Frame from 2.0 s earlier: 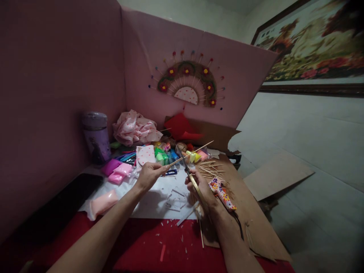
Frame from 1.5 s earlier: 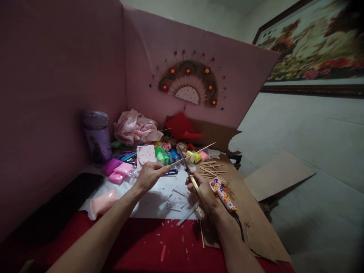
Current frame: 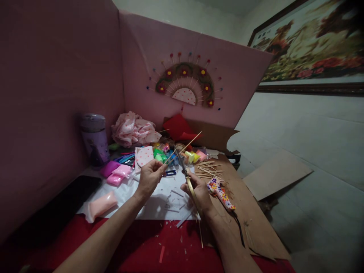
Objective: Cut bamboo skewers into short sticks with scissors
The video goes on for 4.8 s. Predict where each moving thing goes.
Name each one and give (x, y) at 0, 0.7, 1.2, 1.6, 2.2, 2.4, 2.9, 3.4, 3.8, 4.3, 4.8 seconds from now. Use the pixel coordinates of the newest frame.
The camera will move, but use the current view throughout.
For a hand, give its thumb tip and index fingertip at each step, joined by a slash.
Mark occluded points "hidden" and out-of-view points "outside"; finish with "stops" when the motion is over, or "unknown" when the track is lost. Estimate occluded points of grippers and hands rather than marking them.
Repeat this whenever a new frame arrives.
gold-handled scissors: (187, 178) (187, 176) (190, 175) (190, 176) (188, 177) (187, 178) (188, 179) (202, 171) (208, 173) (206, 172) (187, 180)
long bamboo skewer: (175, 157) (175, 156) (159, 148) (171, 149) (169, 150) (168, 151) (174, 157) (183, 169) (187, 186) (187, 181) (166, 152)
left hand: (168, 164)/(164, 169) (168, 163)/(165, 169) (163, 159)/(162, 162) (171, 170)/(169, 173) (171, 172)/(170, 173) (170, 172)/(169, 173) (170, 180)/(168, 180) (175, 189)/(171, 191) (184, 204)/(179, 204) (190, 178)/(185, 187) (165, 158)/(163, 163)
right hand: (179, 186)/(181, 178) (180, 185)/(181, 175) (184, 181)/(183, 173) (183, 182)/(183, 173) (180, 185)/(182, 175) (179, 185)/(181, 175) (179, 187)/(181, 173) (188, 178)/(191, 168) (193, 175)/(198, 170) (190, 175)/(195, 167) (179, 188)/(181, 172)

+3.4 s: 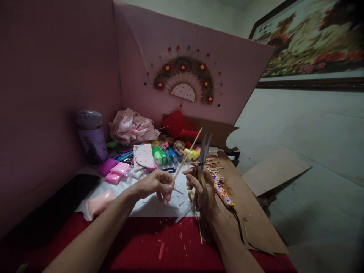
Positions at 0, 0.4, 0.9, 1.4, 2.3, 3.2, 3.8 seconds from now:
gold-handled scissors: (201, 168) (207, 170) (205, 169) (185, 177) stops
long bamboo skewer: (181, 166) (186, 184) (186, 179) (164, 150) (171, 161) (172, 163) (174, 164)
left hand: (174, 186)/(170, 189) (183, 201)/(178, 201) (188, 175)/(184, 184) (163, 155)/(161, 161) (169, 163)/(165, 172) (170, 166)/(166, 174) (171, 167)/(167, 174)
right hand: (187, 175)/(190, 165) (191, 172)/(197, 167) (189, 172)/(194, 164) (178, 186)/(180, 169) (175, 190)/(175, 172) (177, 189)/(176, 172) (179, 190)/(176, 174)

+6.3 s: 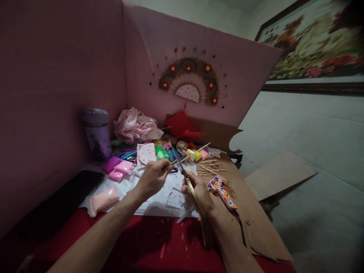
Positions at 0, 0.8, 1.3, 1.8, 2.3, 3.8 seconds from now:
right hand: (178, 188)/(179, 171) (176, 189)/(177, 175) (178, 187)/(180, 174) (179, 187)/(179, 176) stops

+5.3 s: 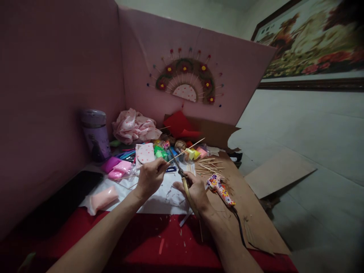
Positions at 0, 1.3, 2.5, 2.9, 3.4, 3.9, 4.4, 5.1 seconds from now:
gold-handled scissors: (183, 177) (182, 177) (188, 168) (169, 195) (152, 196) (148, 192) (158, 193) (158, 193)
long bamboo skewer: (169, 162) (170, 161) (151, 150) (169, 159) (177, 167) (187, 176) (183, 136) (174, 147)
left hand: (169, 164)/(166, 169) (166, 163)/(165, 170) (151, 152)/(151, 157) (166, 163)/(167, 167) (174, 169)/(173, 176) (181, 179)/(181, 185) (186, 137)/(183, 146) (175, 152)/(174, 159)
right hand: (173, 183)/(177, 177) (173, 184)/(177, 174) (185, 177)/(191, 165) (174, 193)/(168, 180) (165, 193)/(161, 193) (173, 186)/(173, 189) (176, 181)/(175, 173) (175, 184)/(171, 181)

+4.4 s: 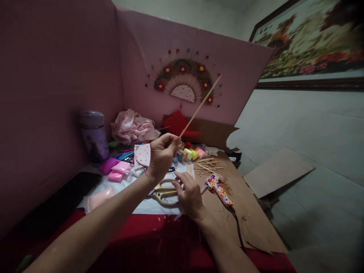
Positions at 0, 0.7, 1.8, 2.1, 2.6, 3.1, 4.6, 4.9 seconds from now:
long bamboo skewer: (181, 136) (172, 147) (193, 168) (185, 158) (165, 145) (169, 147) (183, 174) (183, 175)
left hand: (183, 138)/(180, 146) (173, 153)/(172, 159) (186, 173)/(186, 181) (180, 166)/(181, 173) (169, 160)/(168, 164) (178, 164)/(176, 167) (179, 175)/(174, 183) (180, 175)/(174, 184)
right hand: (175, 182)/(173, 173) (174, 184)/(169, 181) (190, 172)/(186, 169) (189, 173)/(188, 166) (186, 175)/(181, 172) (175, 180)/(170, 181) (186, 175)/(183, 170) (185, 175)/(183, 171)

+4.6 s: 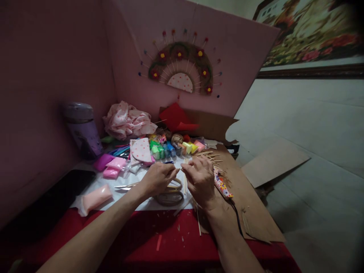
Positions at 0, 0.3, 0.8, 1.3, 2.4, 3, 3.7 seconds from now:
long bamboo skewer: (181, 169) (181, 170) (180, 172) (180, 173) (169, 170) (164, 161) (179, 166)
left hand: (177, 170)/(172, 178) (178, 171)/(172, 179) (178, 172)/(173, 180) (178, 173)/(172, 182) (178, 169)/(174, 175) (172, 159)/(172, 165) (178, 140)/(179, 144)
right hand: (184, 170)/(181, 165) (183, 170)/(181, 166) (185, 172)/(182, 171) (185, 174)/(183, 176) (189, 167)/(187, 166) (197, 165)/(193, 162) (194, 163)/(193, 163)

